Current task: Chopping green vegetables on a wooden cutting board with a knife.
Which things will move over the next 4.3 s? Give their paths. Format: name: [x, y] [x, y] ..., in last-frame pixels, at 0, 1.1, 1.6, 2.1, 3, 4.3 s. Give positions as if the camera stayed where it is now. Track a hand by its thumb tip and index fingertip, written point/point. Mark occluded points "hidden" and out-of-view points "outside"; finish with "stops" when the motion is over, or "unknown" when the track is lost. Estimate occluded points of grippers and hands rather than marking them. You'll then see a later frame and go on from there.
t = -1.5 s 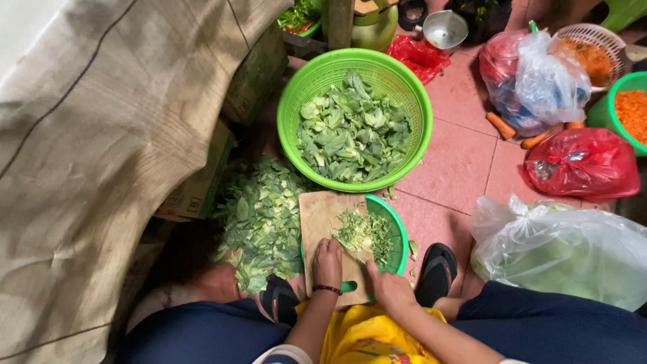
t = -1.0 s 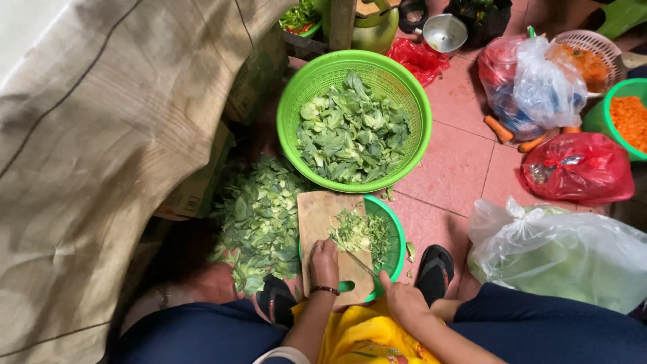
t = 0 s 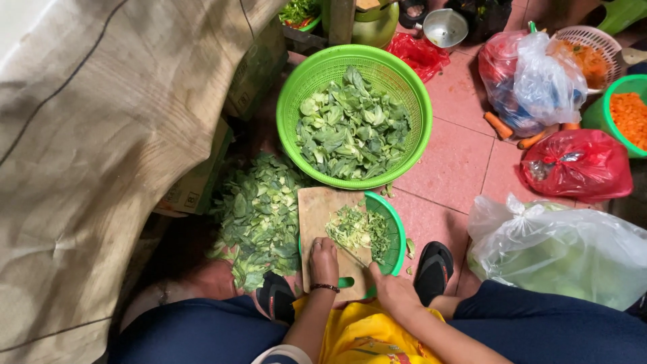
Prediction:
red-handled kitchen knife: [361, 262] [348, 257] [351, 261] [388, 264] [429, 229] hidden
bunch of shredded greens: [348, 232] [344, 230] [344, 229] [344, 230] [383, 232] [390, 233]
left hand: [333, 247]/[331, 244] [327, 243]/[327, 246] [327, 248]/[326, 246] [328, 242]/[322, 229] [357, 222]/[351, 207] [354, 162]/[354, 145]
right hand: [383, 283]/[379, 273] [366, 276]/[361, 266] [366, 284]/[362, 269] [412, 288]/[406, 273] [455, 248]/[447, 235] [404, 273]/[403, 262]

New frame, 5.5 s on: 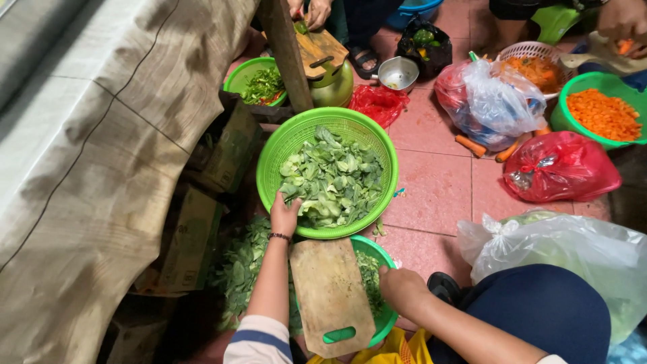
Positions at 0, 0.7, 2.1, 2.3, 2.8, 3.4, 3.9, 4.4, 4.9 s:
red-handled kitchen knife: hidden hidden [320, 266] [319, 259] [338, 246] [335, 241] [350, 255] [333, 246] [349, 227]
handful of green leaves: [293, 192] [320, 277] [329, 288] [326, 286] [330, 278] [332, 277] [343, 285] [334, 281] [342, 267]
left hand: [301, 200]/[292, 188] [323, 290]/[296, 266] [315, 279]/[310, 275] [318, 277]/[314, 274] [305, 275]/[302, 259] [331, 273]/[336, 262] [334, 284]/[332, 280] [329, 264]/[323, 254] [326, 258]/[328, 255]
right hand: [388, 281]/[390, 278] [389, 270]/[389, 261] [331, 288]/[331, 280] [326, 283]/[331, 275] [341, 267]/[343, 259] [333, 262]/[332, 256] [362, 278]/[366, 265] [337, 274]/[339, 261] [348, 252]/[354, 246]

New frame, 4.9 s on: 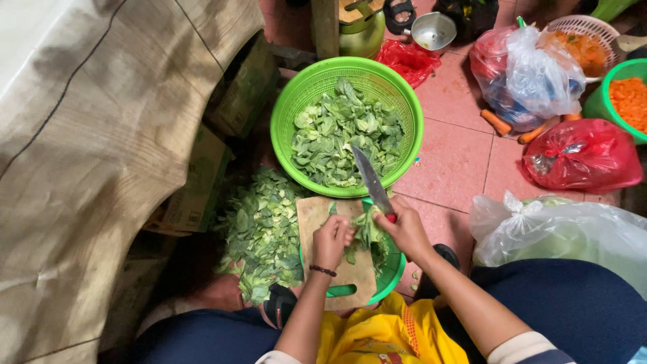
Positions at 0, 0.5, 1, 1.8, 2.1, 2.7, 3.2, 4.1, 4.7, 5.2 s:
red-handled kitchen knife: [378, 192] [359, 223] [358, 211] [344, 202] [334, 194] [362, 192] [335, 192] [347, 212] [342, 186] [362, 188]
handful of green leaves: [365, 232] [363, 255] [359, 248] [341, 238] [336, 233] [364, 237] [338, 230] [361, 242] [344, 223] [370, 227]
left hand: [349, 221]/[350, 219] [353, 241]/[352, 238] [352, 234]/[355, 231] [330, 219]/[329, 215] [328, 215]/[328, 210] [351, 239]/[339, 236] [333, 214]/[331, 210] [344, 236]/[340, 237] [336, 211]/[340, 208] [346, 210]/[334, 214]
right hand: [374, 217]/[380, 211] [370, 249]/[374, 241] [362, 237]/[366, 229] [344, 228]/[354, 225] [331, 222]/[332, 215] [371, 217]/[383, 211] [336, 222]/[346, 209] [361, 236]/[366, 221] [336, 213]/[341, 206] [371, 218]/[376, 209]

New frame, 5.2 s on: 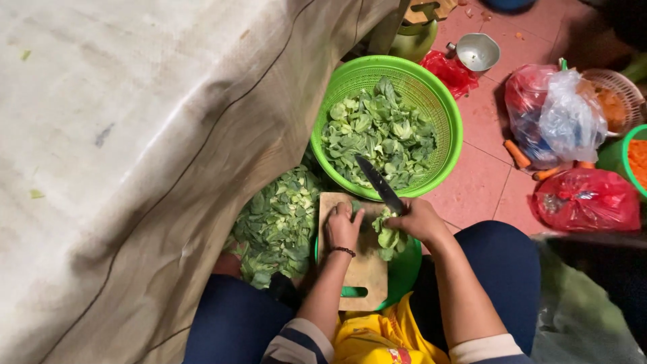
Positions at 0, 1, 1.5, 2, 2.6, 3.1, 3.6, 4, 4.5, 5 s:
red-handled kitchen knife: [386, 192] [383, 224] [381, 245] [377, 253] [378, 256] [375, 251] [368, 250] [371, 257] stops
handful of green leaves: [384, 232] [369, 236] [363, 241] [362, 235] [363, 236] [364, 237] [364, 232] stops
left hand: [360, 211]/[347, 212] [366, 243]/[368, 233] [359, 250]/[362, 233] [360, 244]/[364, 235] [361, 239]/[362, 235] [361, 240]/[361, 235] [360, 239]/[358, 237] [358, 241]/[358, 235] [358, 244]/[360, 239] [359, 247]/[360, 240]
right hand: [391, 224]/[395, 215] [366, 241]/[370, 234] [396, 270]/[398, 260] [396, 283]/[393, 271] [397, 286]/[393, 271] [386, 275]/[385, 265] [383, 277]/[381, 261] [388, 284]/[386, 272] [385, 277]/[382, 267] [391, 283]/[388, 271]

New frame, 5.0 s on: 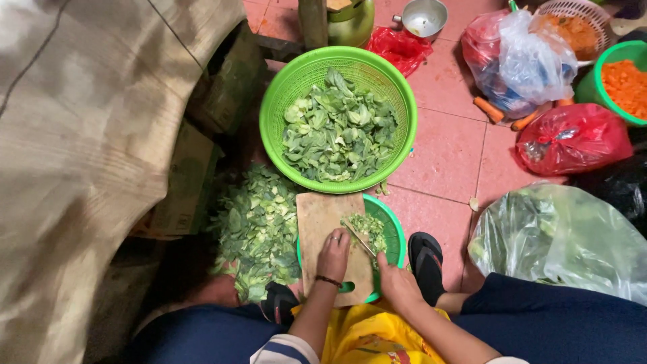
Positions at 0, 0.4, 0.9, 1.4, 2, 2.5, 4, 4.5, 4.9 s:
red-handled kitchen knife: [367, 248] [361, 243] [367, 251] [367, 253] [353, 244] [365, 253] [372, 259] [367, 254] [372, 258]
right hand: [390, 274]/[385, 262] [381, 268]/[377, 254] [387, 275]/[383, 264] [387, 275]/[382, 259] [374, 263]/[369, 254] [387, 274]/[384, 264] [396, 283]/[388, 264] [386, 277]/[382, 263] [395, 282]/[390, 269]

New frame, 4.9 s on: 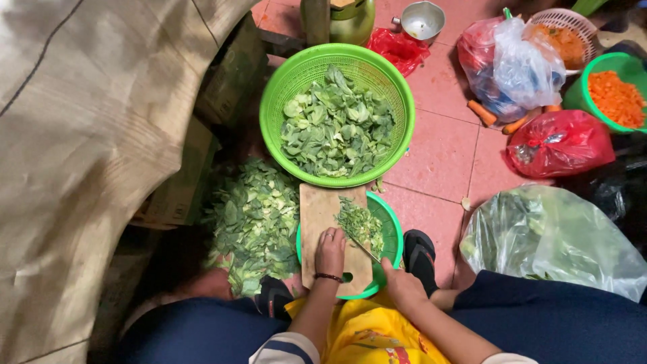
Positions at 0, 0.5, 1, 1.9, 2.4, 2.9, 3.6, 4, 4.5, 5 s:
red-handled kitchen knife: [369, 254] [358, 242] [368, 250] [360, 245] [368, 253] [370, 258] [364, 253] [365, 261] [373, 269] [438, 235]
handful of green leaves: [355, 223] [356, 222] [357, 223] [356, 223] [358, 224] [358, 226] [358, 224] [358, 226] [357, 228] [376, 237]
left hand: [345, 241]/[343, 236] [347, 241]/[344, 236] [345, 237]/[342, 232] [344, 240]/[343, 237] [345, 240]/[343, 237] [342, 241]/[341, 237] [339, 241]/[336, 238] [339, 241]/[334, 242] [334, 239]/[331, 240] [366, 222]/[368, 208]
right hand: [391, 277]/[386, 264] [380, 264]/[372, 247] [387, 269]/[382, 259] [379, 265]/[375, 255] [388, 274]/[382, 259] [393, 278]/[385, 263] [383, 278]/[381, 262] [387, 281]/[382, 268] [400, 287]/[394, 274] [460, 257]/[456, 249]

